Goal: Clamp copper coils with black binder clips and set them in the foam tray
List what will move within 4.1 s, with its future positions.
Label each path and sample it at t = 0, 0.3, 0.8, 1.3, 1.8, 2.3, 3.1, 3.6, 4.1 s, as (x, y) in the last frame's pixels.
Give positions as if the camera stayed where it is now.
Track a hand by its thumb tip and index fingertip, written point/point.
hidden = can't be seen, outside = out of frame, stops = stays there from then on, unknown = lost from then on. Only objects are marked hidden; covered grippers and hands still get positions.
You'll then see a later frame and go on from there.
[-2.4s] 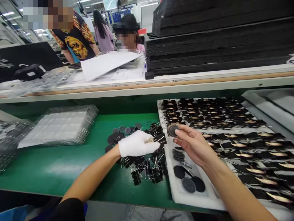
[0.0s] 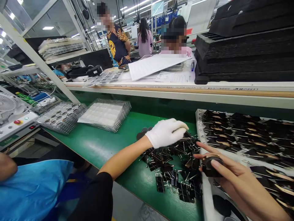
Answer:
copper coil with black disc: (213, 163) (209, 162) (205, 158) (210, 168) (227, 164) (233, 161) (220, 181) (249, 183) outside
black binder clip: (210, 172) (208, 170) (205, 167) (207, 176) (223, 174) (229, 178) (238, 186) (283, 196) outside
black binder clip: (186, 135) (195, 146) (186, 141) (196, 147) (215, 152) (210, 161) (198, 181) (223, 174) (276, 218)
left hand: (183, 129)/(187, 129) (201, 150)/(203, 142) (190, 131)/(186, 131) (210, 155)/(200, 146) (216, 167)/(186, 156) (201, 167)/(182, 161) (189, 184)/(172, 170) (226, 171)/(206, 176) outside/(257, 203)
right hand: (207, 161)/(199, 152) (204, 159)/(198, 151) (201, 157)/(194, 146) (202, 168)/(198, 163) (220, 161)/(214, 161) (231, 163)/(224, 152) (220, 189)/(212, 184) (273, 200)/(292, 188) outside

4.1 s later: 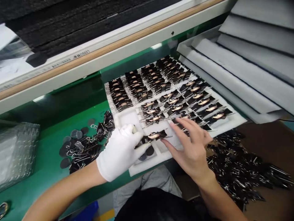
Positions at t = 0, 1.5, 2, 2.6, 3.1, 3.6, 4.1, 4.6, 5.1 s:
copper coil ring: (3, 210) hidden (5, 219) (83, 150) (99, 140) (104, 129) (101, 133) (94, 140) (98, 154)
dark round pad: hidden hidden hidden (86, 154) (95, 141) (102, 129) (100, 133) (95, 141) (98, 156)
left hand: (147, 143)/(141, 137) (19, 191)/(9, 194) (26, 206)/(16, 207) (92, 154)/(83, 144) (101, 142)/(96, 135) (91, 148)/(85, 147) (86, 151)/(82, 155) (79, 133)/(80, 138) (92, 145)/(72, 155)

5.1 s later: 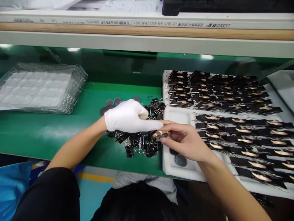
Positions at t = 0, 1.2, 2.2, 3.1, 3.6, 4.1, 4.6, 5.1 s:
copper coil ring: (160, 135) (181, 110) (190, 111) (166, 126) (163, 137) (163, 139) (174, 122) (177, 129)
dark round pad: (161, 136) (182, 110) (194, 113) (167, 127) (163, 137) (164, 139) (174, 122) (178, 130)
black binder clip: hidden (167, 117) (187, 117) (165, 134) (164, 140) (163, 146) (177, 137) (189, 129)
black binder clip: hidden hidden hidden (161, 116) (154, 129) (154, 131) (158, 120) (166, 130)
left hand: (156, 122)/(134, 120) (162, 125)/(143, 123) (137, 117)/(134, 112) (158, 118)/(142, 123) (153, 140)/(132, 128) (156, 144)/(132, 130) (151, 125)/(136, 122) (160, 138)/(144, 133)
right hand: (160, 139)/(157, 134) (178, 111)/(176, 109) (193, 105)/(187, 111) (164, 128)/(160, 124) (159, 141)/(155, 137) (161, 142)/(157, 139) (169, 123)/(167, 119) (176, 132)/(172, 127)

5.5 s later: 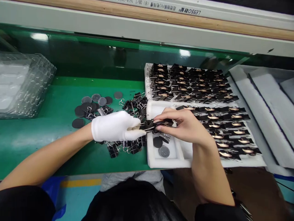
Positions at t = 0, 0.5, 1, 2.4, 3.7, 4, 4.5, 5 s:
copper coil ring: (159, 123) (157, 119) (158, 115) (198, 142) hidden hidden hidden hidden
black binder clip: (149, 126) (146, 120) (150, 108) (189, 142) hidden hidden hidden hidden
copper coil ring: outside outside outside hidden outside (39, 137) (97, 124) (127, 115)
dark round pad: hidden hidden hidden hidden hidden hidden (164, 137) (143, 118)
left hand: (144, 132)/(128, 130) (145, 116)/(133, 129) (145, 109)/(138, 121) (132, 103)/(127, 108) (0, 137)/outside (44, 140)/(33, 127) (102, 129)/(99, 108) (133, 120)/(141, 84)
right hand: (157, 126)/(152, 121) (154, 124)/(149, 113) (153, 121)/(151, 112) (202, 144)/(197, 145) unknown

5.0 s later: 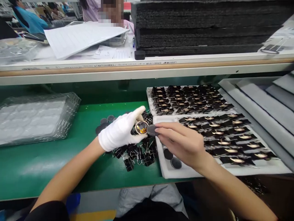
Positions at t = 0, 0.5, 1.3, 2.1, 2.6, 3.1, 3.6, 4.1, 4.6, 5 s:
copper coil ring: (142, 128) (140, 124) (156, 119) (157, 124) (157, 124) (161, 121) (162, 125) (172, 115) (161, 120) (149, 135)
dark round pad: (153, 130) (147, 130) (156, 125) (156, 128) (157, 128) (161, 125) (162, 129) (174, 116) (161, 122) (151, 140)
black binder clip: hidden hidden hidden (145, 129) (147, 128) (153, 129) (155, 133) (171, 124) (161, 130) (152, 147)
black binder clip: hidden hidden hidden hidden hidden hidden hidden hidden (132, 130) (143, 136)
left hand: (145, 133)/(148, 107) (145, 135)/(149, 110) (131, 122)/(122, 126) (145, 136)/(133, 137) (144, 136)/(131, 138) (148, 136)/(137, 142) (150, 139)/(136, 143) (133, 121)/(128, 127) (132, 126)/(122, 128) (142, 127)/(136, 131)
right hand: (163, 134)/(157, 133) (146, 133)/(146, 123) (154, 125)/(153, 123) (155, 130)/(153, 126) (156, 128)/(154, 125) (158, 125)/(156, 121) (159, 130)/(156, 126) (172, 114)/(169, 116) (159, 121)/(155, 122) (150, 142)/(143, 139)

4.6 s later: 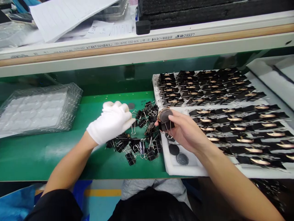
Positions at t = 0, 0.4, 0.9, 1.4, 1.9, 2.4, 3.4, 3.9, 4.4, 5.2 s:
copper coil ring: (166, 116) (153, 136) (161, 125) (158, 125) (168, 119) (161, 128) (116, 103) (116, 102) (114, 102) hidden
dark round pad: (167, 116) (154, 137) (161, 126) (158, 126) (169, 119) (162, 128) (116, 103) (116, 102) (114, 102) hidden
black binder clip: (167, 125) (155, 145) (164, 136) (172, 128) (179, 120) (173, 127) (120, 100) (121, 99) (119, 100) hidden
black binder clip: (134, 123) (145, 131) (151, 116) (151, 112) (149, 120) (110, 101) (109, 105) stops
left hand: (134, 119)/(123, 122) (143, 122)/(138, 125) (150, 126)/(136, 130) (148, 121)/(142, 125) (145, 126)/(131, 129) (110, 98)/(102, 107) (99, 86)/(98, 92) (97, 88)/(97, 93) stops
right hand: (164, 115)/(159, 116) (153, 139)/(145, 135) (161, 127)/(153, 125) (158, 129)/(150, 124) (165, 121)/(162, 115) (161, 126)/(158, 125) (119, 107)/(116, 100) (117, 106)/(115, 101) (116, 107)/(113, 101) unknown

